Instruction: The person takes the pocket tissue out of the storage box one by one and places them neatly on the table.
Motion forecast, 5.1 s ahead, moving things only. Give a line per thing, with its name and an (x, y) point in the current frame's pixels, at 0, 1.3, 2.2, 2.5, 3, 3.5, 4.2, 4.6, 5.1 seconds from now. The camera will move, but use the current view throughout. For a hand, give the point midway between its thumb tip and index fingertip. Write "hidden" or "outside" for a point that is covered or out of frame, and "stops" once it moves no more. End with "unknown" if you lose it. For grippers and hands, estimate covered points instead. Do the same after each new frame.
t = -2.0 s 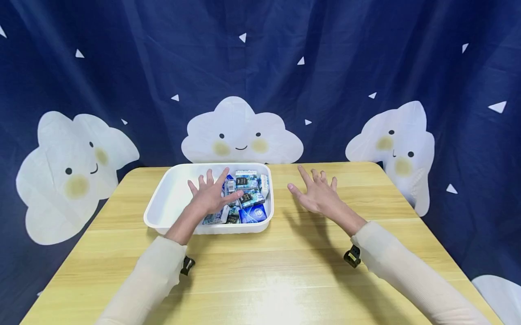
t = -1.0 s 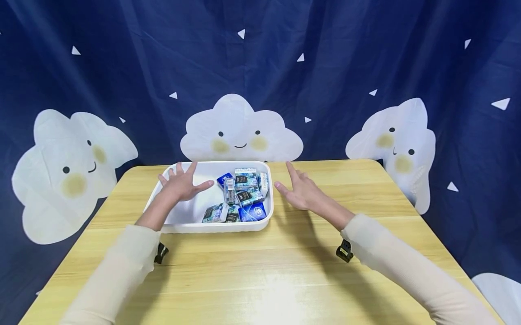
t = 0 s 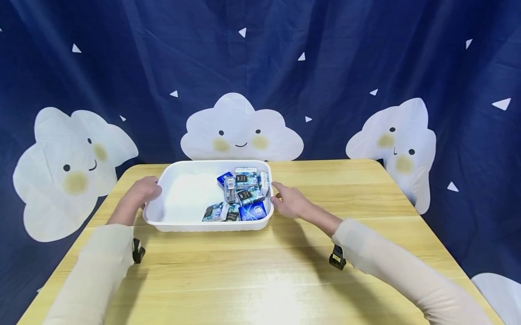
dark blue pocket tissue pack: (252, 211) (252, 211) (252, 211) (252, 211) (252, 211) (252, 211) (252, 211) (241, 208) (241, 206)
right hand: (270, 190) (270, 190) (270, 189) (270, 189) (267, 189) (251, 190) (239, 204) stops

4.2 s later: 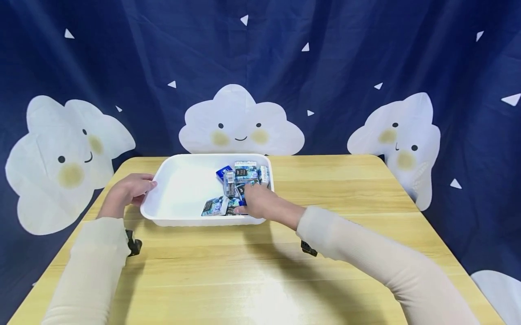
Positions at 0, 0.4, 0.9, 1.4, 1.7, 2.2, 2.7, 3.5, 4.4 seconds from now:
dark blue pocket tissue pack: (243, 204) (243, 204) (242, 203) (243, 188) (259, 189) (278, 178) (289, 189) (292, 201) (293, 201)
right hand: (239, 199) (239, 201) (240, 201) (244, 194) (253, 176) (275, 173) (287, 181) (291, 193) (292, 196)

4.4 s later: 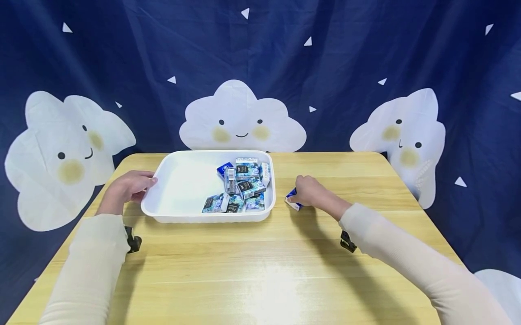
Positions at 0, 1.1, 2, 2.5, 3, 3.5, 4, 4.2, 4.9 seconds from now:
dark blue pocket tissue pack: (294, 200) (294, 183) (293, 178) stops
right hand: (293, 194) (296, 182) (295, 177) (295, 177) (296, 177) (297, 175) (285, 165) (272, 164) (233, 179)

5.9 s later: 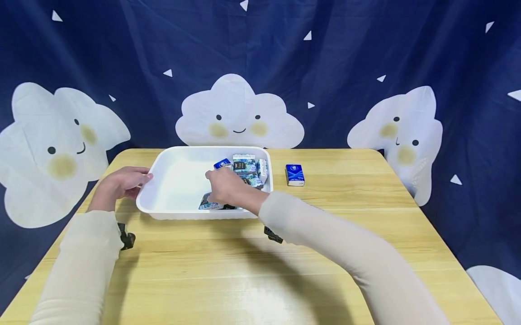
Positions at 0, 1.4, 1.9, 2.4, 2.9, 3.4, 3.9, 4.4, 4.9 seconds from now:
teal and black pocket tissue pack: (210, 202) (207, 202) (208, 200) (214, 188) (234, 166) (269, 152) (297, 153) (310, 164) (313, 170)
right hand: (207, 190) (215, 203) (216, 196) (225, 185) (245, 164) (277, 152) (305, 153) (317, 164) (316, 173)

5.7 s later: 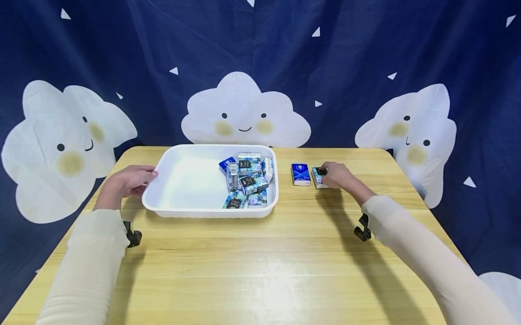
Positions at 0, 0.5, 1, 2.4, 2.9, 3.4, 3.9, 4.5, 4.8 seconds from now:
right hand: (322, 173) (320, 173) (316, 171) (306, 156) (285, 150) (255, 152) (231, 164) (221, 171) (225, 173)

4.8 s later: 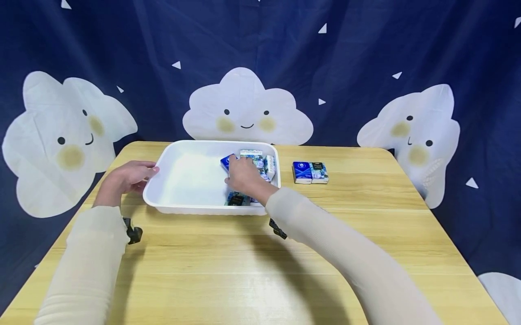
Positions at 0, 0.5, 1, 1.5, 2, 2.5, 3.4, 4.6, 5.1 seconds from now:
teal and black pocket tissue pack: (230, 172) (231, 173) (230, 171) (227, 163) (238, 154) (265, 143) (320, 148) (339, 173) (340, 175)
right hand: (227, 170) (230, 166) (229, 165) (224, 160) (237, 152) (265, 138) (324, 141) (350, 169) (349, 169)

